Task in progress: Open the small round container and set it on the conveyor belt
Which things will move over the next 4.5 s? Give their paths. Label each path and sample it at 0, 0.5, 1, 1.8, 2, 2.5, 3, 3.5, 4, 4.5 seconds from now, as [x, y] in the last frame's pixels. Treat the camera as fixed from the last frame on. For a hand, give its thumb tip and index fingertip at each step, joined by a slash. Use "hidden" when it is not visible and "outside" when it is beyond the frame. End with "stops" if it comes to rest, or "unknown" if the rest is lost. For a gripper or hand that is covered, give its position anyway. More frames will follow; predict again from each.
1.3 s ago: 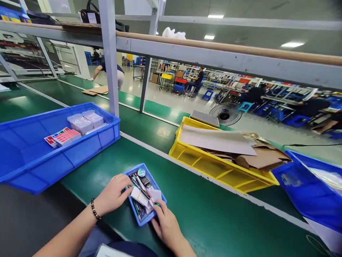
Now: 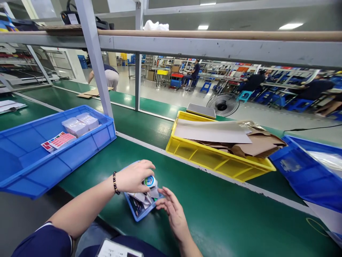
small blue plastic tray of stationery: [142, 198] [142, 198] [138, 180] [129, 164] stops
small round green glass jar: [151, 185] [163, 208] [178, 204] [170, 213] [169, 212] [163, 203] [165, 204] [166, 199] [165, 200] [165, 204]
round white lid with blue-green label: [150, 181] [162, 202] [177, 198] [167, 207] [166, 205] [161, 198] [162, 201] [157, 192] [149, 191] [149, 190]
left hand: [148, 188]/[152, 179] [163, 218]/[169, 197] [150, 203]/[162, 193] [169, 216]/[170, 206] [168, 214]/[167, 205] [164, 199]/[160, 198] [157, 209]/[170, 199] [156, 197]/[159, 189] [145, 195]/[151, 186] [149, 217]/[165, 209]
right hand: [168, 201]/[162, 191] [169, 208]/[159, 200] [177, 209]/[174, 197] [169, 220]/[164, 204] [166, 218]/[164, 206] [160, 207]/[162, 198] [162, 208]/[163, 197] [164, 204]/[166, 197] [165, 208]/[165, 198] [163, 209]/[163, 202]

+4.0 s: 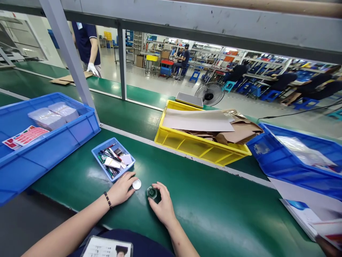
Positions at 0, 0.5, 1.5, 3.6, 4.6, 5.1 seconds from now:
small round green glass jar: [152, 192] [152, 196] [150, 198] stops
left hand: [132, 188]/[138, 179] [136, 211]/[151, 201] [140, 206]/[149, 188] outside unknown
right hand: [152, 198]/[152, 189] [150, 200]/[151, 193] [151, 204]/[150, 196] outside/[309, 236] unknown

